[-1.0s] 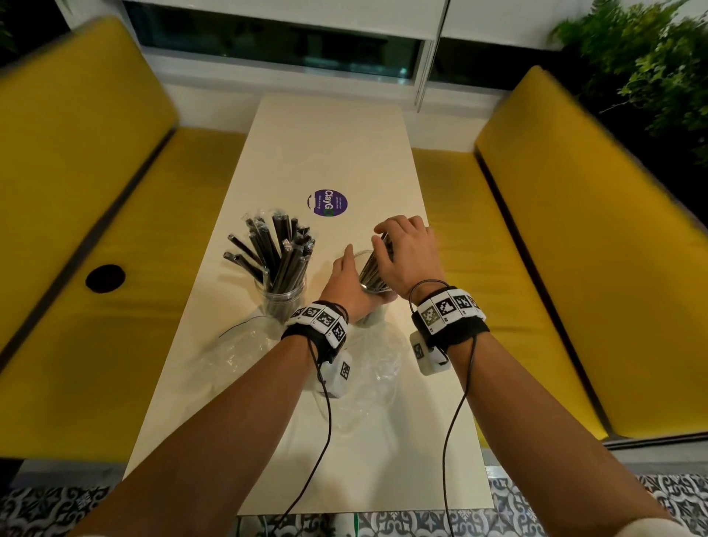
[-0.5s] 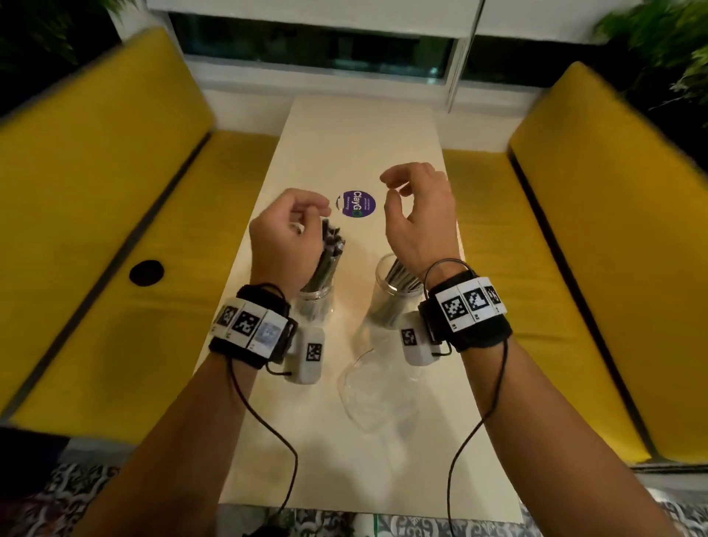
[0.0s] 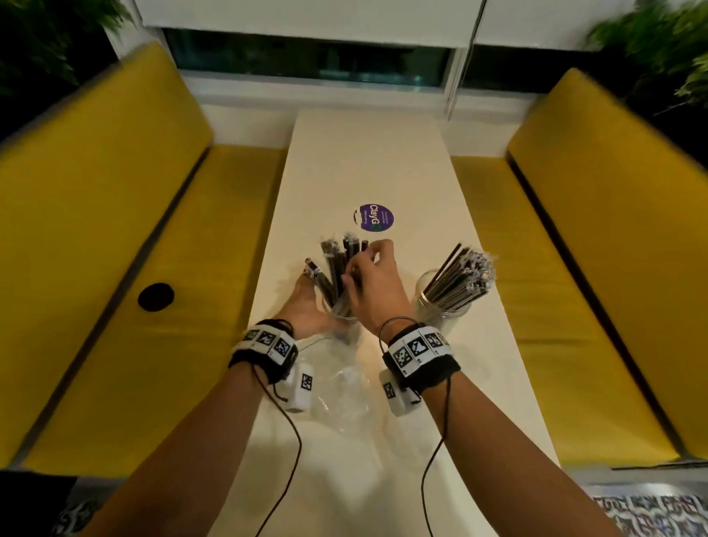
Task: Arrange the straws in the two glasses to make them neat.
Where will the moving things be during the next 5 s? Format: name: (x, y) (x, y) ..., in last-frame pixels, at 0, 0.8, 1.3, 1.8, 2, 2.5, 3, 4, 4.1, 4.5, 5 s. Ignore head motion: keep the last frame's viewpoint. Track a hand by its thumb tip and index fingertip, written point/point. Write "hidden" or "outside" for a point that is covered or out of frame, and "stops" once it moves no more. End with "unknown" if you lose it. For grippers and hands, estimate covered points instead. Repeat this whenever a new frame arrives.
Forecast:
bunch of black wrapped straws: (338, 275) (341, 269) (349, 273) (348, 272) (344, 271) (349, 273) (353, 281) (348, 283) stops
left hand: (351, 326)/(319, 281) (364, 317)/(348, 282) (364, 313)/(334, 275) (360, 316)/(335, 280) (363, 316)/(331, 280) (364, 314)/(335, 279) (368, 315)/(340, 278) (364, 317)/(335, 276) stops
right hand: (347, 281)/(351, 271) (350, 270)/(366, 252) (374, 243)/(373, 241) (361, 259)/(368, 249) (345, 262)/(351, 220) (367, 242)/(367, 225) (372, 244)/(362, 239) (356, 277)/(349, 237) (355, 269)/(354, 230) (350, 259)/(346, 237) (341, 263)/(351, 245)

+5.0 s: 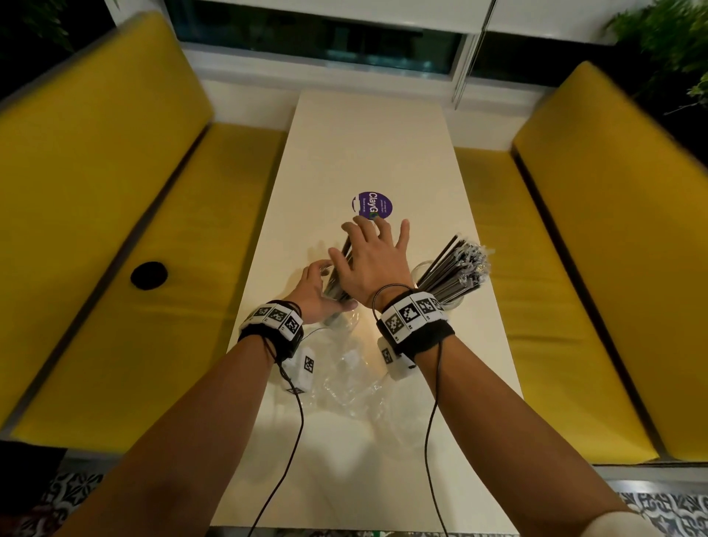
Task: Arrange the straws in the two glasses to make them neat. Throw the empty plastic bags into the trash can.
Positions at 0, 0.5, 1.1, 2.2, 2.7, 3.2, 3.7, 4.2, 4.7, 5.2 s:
bunch of black wrapped straws: (340, 271) (339, 274) (343, 267) (352, 264) (352, 264) (352, 264) (352, 264) (352, 264) (352, 264) hidden
clear plastic bag: (345, 376) (345, 376) (345, 376) (339, 365) (373, 397) (334, 395) (347, 387) (310, 440) outside hidden
clear plastic bag: (400, 415) (400, 415) (400, 415) (409, 385) (392, 395) (353, 394) (357, 395) (316, 445) outside hidden
left hand: (355, 303)/(327, 263) (355, 306)/(328, 263) (356, 304)/(327, 262) (383, 404)/(355, 361) (395, 393)/(389, 377) (324, 386)/(331, 369) (367, 414)/(351, 351) (313, 427)/(319, 407) outside unknown
right hand: (335, 249)/(346, 231) (347, 249)/(350, 239) (337, 254)/(349, 221) (408, 410)/(414, 373) (398, 404)/(380, 388) (370, 395)/(367, 375) (359, 398)/(360, 391) (318, 422)/(329, 434) outside unknown

